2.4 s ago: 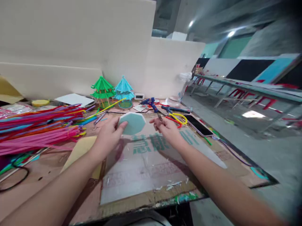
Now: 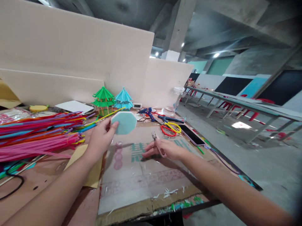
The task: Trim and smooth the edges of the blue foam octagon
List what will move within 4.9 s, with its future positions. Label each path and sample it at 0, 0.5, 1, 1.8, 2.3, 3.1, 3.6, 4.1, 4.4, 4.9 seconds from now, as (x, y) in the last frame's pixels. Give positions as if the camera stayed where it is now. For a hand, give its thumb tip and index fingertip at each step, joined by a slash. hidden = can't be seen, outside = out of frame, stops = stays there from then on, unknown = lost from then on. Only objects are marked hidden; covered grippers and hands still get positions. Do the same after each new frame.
light blue foam octagon: (124, 122) (117, 118) (135, 134) (133, 139) stops
small scissors: (157, 141) (128, 153) (136, 143) (146, 130) (141, 138) (151, 129) (145, 132) (143, 135) (143, 135) (144, 132)
left hand: (119, 122)/(118, 124) (112, 118)/(111, 124) (130, 133)/(128, 134) (130, 139)/(133, 136) (131, 140)/(134, 138) (133, 136)/(131, 133) (133, 136)/(132, 134) (133, 138)/(133, 138) stops
right hand: (154, 138)/(144, 147) (122, 154)/(124, 175) unknown

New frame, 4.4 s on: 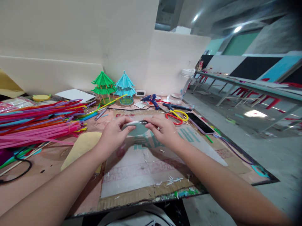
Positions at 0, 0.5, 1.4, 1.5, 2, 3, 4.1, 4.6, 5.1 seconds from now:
small scissors: (145, 122) (147, 120) (144, 124) (145, 124) (152, 120) (147, 122) (145, 124) (148, 120) (148, 121)
left hand: (135, 126)/(134, 126) (135, 125)/(134, 125) (136, 128)/(137, 127) (136, 128)/(137, 127) (136, 124)/(132, 120) (132, 125)/(135, 125) (134, 126)/(135, 126) (133, 125)/(135, 125) (132, 125)/(135, 123)
right hand: (145, 124)/(141, 121) (147, 122)/(143, 118) (144, 126)/(140, 123) (145, 124)/(141, 122) (146, 123)/(147, 126) (146, 124)/(142, 120) (145, 124)/(142, 123) (147, 122)/(144, 117) (147, 123)/(144, 118)

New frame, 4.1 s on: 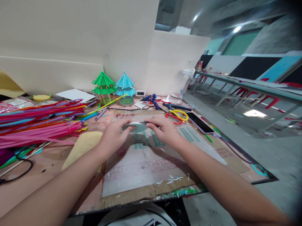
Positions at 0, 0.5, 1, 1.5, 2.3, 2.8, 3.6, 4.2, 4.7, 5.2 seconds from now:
small scissors: (145, 124) (148, 120) (148, 120) (148, 118) (146, 122) (146, 121) (148, 118) (144, 125) (150, 116) (153, 119)
right hand: (146, 124)/(142, 122) (148, 122)/(145, 117) (148, 123)/(145, 118) (149, 121)/(145, 117) (146, 124)/(143, 120) (147, 123)/(144, 119) (149, 121)/(145, 117) (144, 126)/(141, 123) (151, 118)/(148, 114) (148, 122)/(146, 118)

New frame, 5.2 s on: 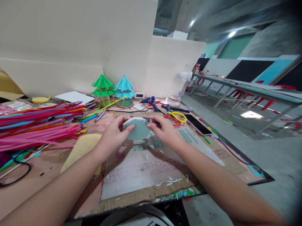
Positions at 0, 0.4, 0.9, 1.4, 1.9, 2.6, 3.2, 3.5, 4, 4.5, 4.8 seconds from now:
small scissors: (151, 121) (148, 119) (146, 121) (147, 122) (149, 118) (151, 125) (146, 122) (146, 123) (147, 122) (146, 124) (145, 125)
left hand: (135, 125)/(133, 123) (133, 127)/(135, 125) (130, 127)/(133, 126) (129, 126)/(132, 126) (130, 126)/(132, 124) (134, 125)/(132, 122) (131, 127)/(133, 126) (131, 128)/(133, 126) (132, 128)/(134, 127) (134, 129)/(135, 130) (134, 130)/(135, 131)
right hand: (147, 124)/(145, 120) (147, 123)/(144, 119) (146, 124)/(143, 119) (147, 124)/(142, 121) (149, 121)/(145, 116) (145, 126)/(146, 129) (146, 125)/(142, 120) (146, 126)/(142, 121) (146, 124)/(143, 120) (144, 128)/(142, 122) (144, 127)/(141, 124)

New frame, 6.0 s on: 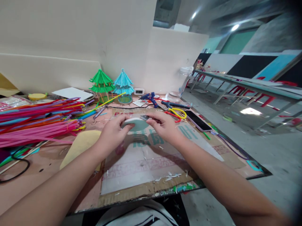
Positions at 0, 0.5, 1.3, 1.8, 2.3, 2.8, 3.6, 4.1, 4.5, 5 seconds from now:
light blue foam octagon: (135, 124) (135, 125) (135, 124) (140, 130) (131, 122) (132, 121) (138, 119) (138, 120) (136, 123) (134, 122)
small scissors: (146, 117) (144, 120) (148, 119) (148, 126) (162, 113) (160, 114) (156, 117) (155, 118) (152, 120) (155, 110)
left hand: (132, 124)/(134, 124) (132, 125)/(133, 125) (131, 124)/(134, 123) (129, 134)/(141, 129) (128, 120)/(129, 119) (129, 119)/(129, 118) (118, 114)/(122, 118) (123, 114)/(126, 113) (133, 122)/(132, 122) (130, 122)/(130, 122)
right hand: (146, 120)/(143, 117) (144, 122)/(142, 119) (146, 120)/(143, 118) (152, 126)/(142, 124) (157, 112)/(155, 116) (149, 115)/(149, 112) (149, 117)/(149, 120) (148, 119)/(148, 121) (146, 121)/(146, 124) (154, 112)/(149, 106)

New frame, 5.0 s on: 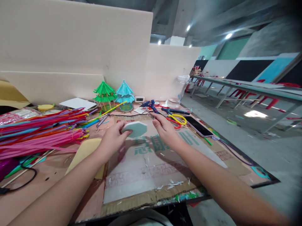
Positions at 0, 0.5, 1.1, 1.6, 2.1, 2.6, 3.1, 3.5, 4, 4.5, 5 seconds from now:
small scissors: (154, 117) (148, 123) (145, 125) (145, 126) (145, 125) (145, 126) (144, 126) (146, 124) (147, 123) (143, 128) (142, 131)
left hand: (131, 130)/(131, 129) (130, 130)/(130, 128) (130, 131)/(133, 127) (130, 131)/(133, 127) (129, 130)/(132, 128) (129, 130)/(132, 126) (129, 130)/(132, 126) (129, 129)/(131, 126) (130, 131)/(131, 127) (133, 131)/(135, 130) (135, 134)/(136, 133)
right hand: (153, 119)/(149, 114) (148, 125)/(145, 120) (146, 128)/(144, 125) (146, 128)/(144, 126) (147, 127)/(145, 124) (146, 127)/(144, 126) (145, 129)/(144, 126) (146, 126)/(145, 124) (147, 126)/(145, 122) (143, 131)/(142, 128) (142, 133)/(141, 132)

